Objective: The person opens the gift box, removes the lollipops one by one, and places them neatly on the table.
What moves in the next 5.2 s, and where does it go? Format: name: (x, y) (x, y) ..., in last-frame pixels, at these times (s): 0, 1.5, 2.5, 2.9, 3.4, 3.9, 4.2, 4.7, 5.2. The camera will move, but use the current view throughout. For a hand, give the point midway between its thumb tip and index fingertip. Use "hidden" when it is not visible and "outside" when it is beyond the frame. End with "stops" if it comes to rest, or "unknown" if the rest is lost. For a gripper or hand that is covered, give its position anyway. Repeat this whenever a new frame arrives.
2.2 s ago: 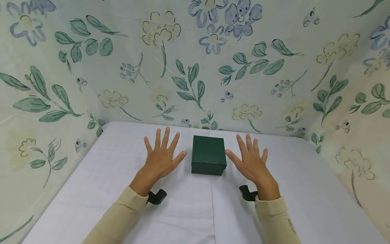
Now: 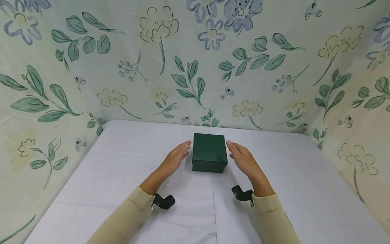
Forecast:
dark green box lid: (210, 148) (210, 148) (204, 142) (189, 138) (175, 141) (168, 141) (165, 136) (160, 139) (156, 140)
left hand: (192, 143) (195, 143) (186, 137) (172, 134) (157, 129) (153, 128) (151, 129) (147, 135) (139, 138)
right hand: (231, 142) (229, 142) (226, 133) (214, 127) (196, 126) (189, 125) (185, 126) (179, 132) (175, 136)

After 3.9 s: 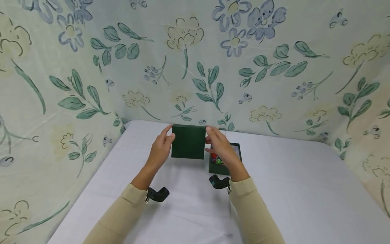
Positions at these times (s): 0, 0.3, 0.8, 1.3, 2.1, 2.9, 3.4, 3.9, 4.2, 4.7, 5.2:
dark green box lid: (188, 142) (185, 136) (180, 139) (177, 140) (176, 145) stops
left hand: (175, 129) (173, 130) (169, 135) (161, 137) (160, 148) (160, 152) (160, 148) (173, 141) (186, 139) (202, 139) (212, 142)
right hand: (209, 127) (205, 128) (199, 133) (195, 137) (192, 148) (191, 154) (194, 151) (208, 142) (217, 138) (225, 138) (225, 140)

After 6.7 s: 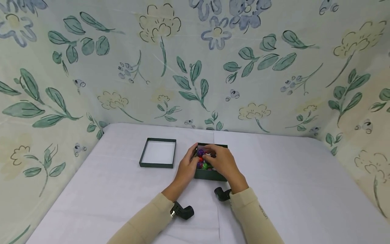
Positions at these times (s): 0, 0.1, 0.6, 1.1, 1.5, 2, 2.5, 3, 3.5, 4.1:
purple lollipop: (200, 152) (200, 152) (200, 152) (200, 152) (200, 153) (200, 151) (202, 150) (207, 147) (211, 147) (223, 147)
right hand: (207, 152) (206, 151) (203, 152) (203, 152) (204, 152) (203, 152) (205, 151) (210, 147) (212, 147) (224, 147)

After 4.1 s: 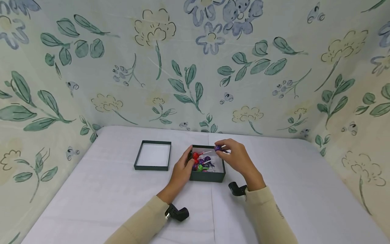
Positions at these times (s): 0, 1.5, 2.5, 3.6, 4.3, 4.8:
purple lollipop: (218, 148) (243, 153) (245, 161) (245, 164) stops
right hand: (219, 149) (244, 154) (248, 161) (248, 160) (247, 160) (246, 158)

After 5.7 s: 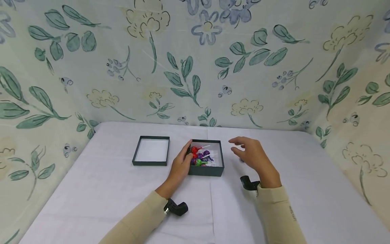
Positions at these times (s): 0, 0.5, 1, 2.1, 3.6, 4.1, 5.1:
right hand: (234, 146) (226, 145) (215, 145) (203, 151) (202, 158) stops

